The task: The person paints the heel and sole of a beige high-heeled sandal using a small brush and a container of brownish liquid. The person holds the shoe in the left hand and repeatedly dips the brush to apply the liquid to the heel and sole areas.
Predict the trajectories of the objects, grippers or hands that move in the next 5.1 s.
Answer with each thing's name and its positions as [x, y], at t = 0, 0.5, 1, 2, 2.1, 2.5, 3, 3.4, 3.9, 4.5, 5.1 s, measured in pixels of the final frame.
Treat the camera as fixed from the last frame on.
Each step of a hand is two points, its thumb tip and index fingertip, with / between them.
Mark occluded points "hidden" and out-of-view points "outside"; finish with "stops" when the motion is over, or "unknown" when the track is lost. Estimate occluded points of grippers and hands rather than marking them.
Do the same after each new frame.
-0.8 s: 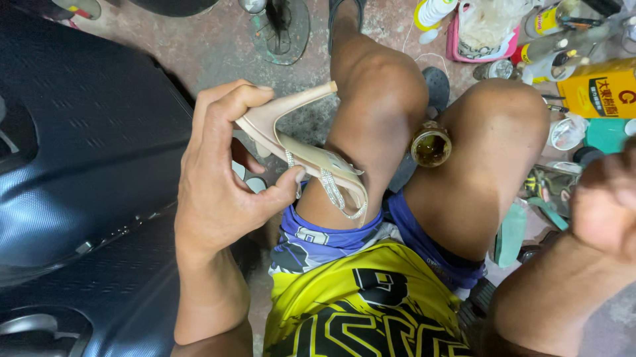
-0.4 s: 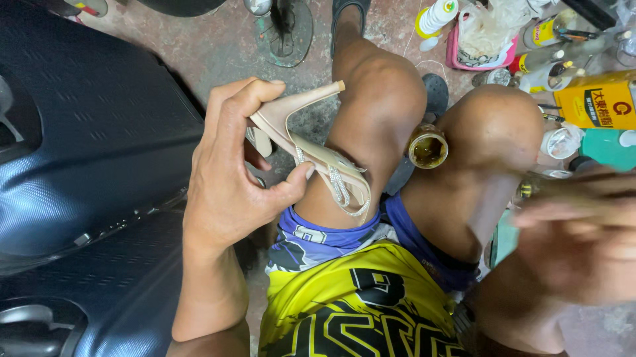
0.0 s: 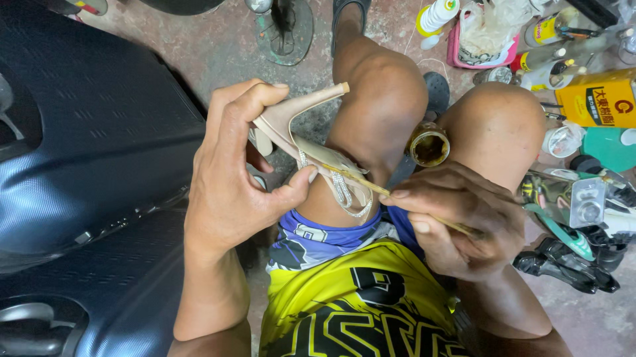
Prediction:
thin wooden brush stick: [396, 197] [368, 197] [357, 195] [376, 198] [383, 203] [410, 200] [460, 156] [462, 147] [599, 210] [364, 199] [353, 204]
left hand: [310, 171]/[276, 94] [311, 169]/[277, 106] [313, 164]/[280, 113] [312, 167]/[277, 118] [312, 167]/[277, 117] [312, 171]/[280, 120] [314, 172]/[278, 116] [313, 172]/[278, 115] [308, 168]/[278, 112] [308, 170]/[276, 116] [310, 179]/[278, 129]
right hand: [413, 204]/[407, 191] [370, 201]/[368, 188] [364, 202]/[360, 185] [381, 211]/[375, 189] [388, 212]/[379, 192] [440, 213]/[433, 199] [454, 158]/[456, 146] [461, 152]/[460, 145] [585, 209]/[597, 200] [377, 211]/[380, 198] [370, 220]/[366, 202]

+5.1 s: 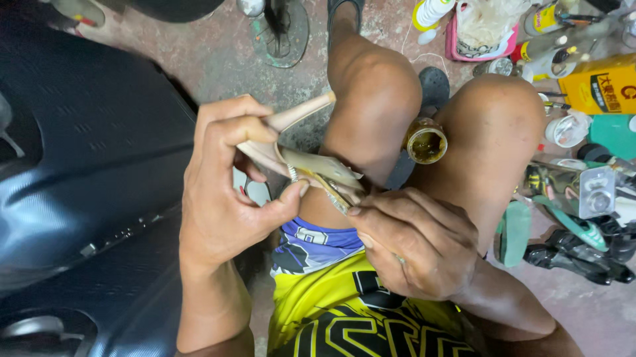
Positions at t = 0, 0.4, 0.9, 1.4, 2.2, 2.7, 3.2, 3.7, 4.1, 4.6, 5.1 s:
beige high-heeled sandal with rhinestone straps: [294, 163] [295, 167] [303, 159] [291, 157] [293, 151] [296, 151] [297, 149] [308, 147] [303, 151] [306, 151] [300, 149]
thin wooden brush stick: [348, 208] [347, 218] [365, 207] [401, 216] [353, 192] [347, 184] [331, 174] [335, 171] [498, 180] [466, 164] [519, 149]
left hand: [305, 184]/[268, 135] [306, 189]/[266, 142] [310, 178]/[274, 136] [300, 174]/[263, 131] [306, 168]/[267, 120] [313, 171]/[277, 124] [309, 168]/[273, 120] [315, 165]/[281, 117] [308, 169]/[274, 118] [313, 175]/[266, 115] [305, 167]/[271, 111]
right hand: [366, 223]/[361, 206] [358, 234]/[361, 216] [381, 223]/[377, 206] [424, 231]/[417, 212] [365, 217]/[351, 199] [368, 205]/[358, 196] [359, 216]/[353, 199] [373, 212]/[365, 193] [504, 218]/[504, 199] [457, 164]/[463, 154] [556, 157]/[543, 156]

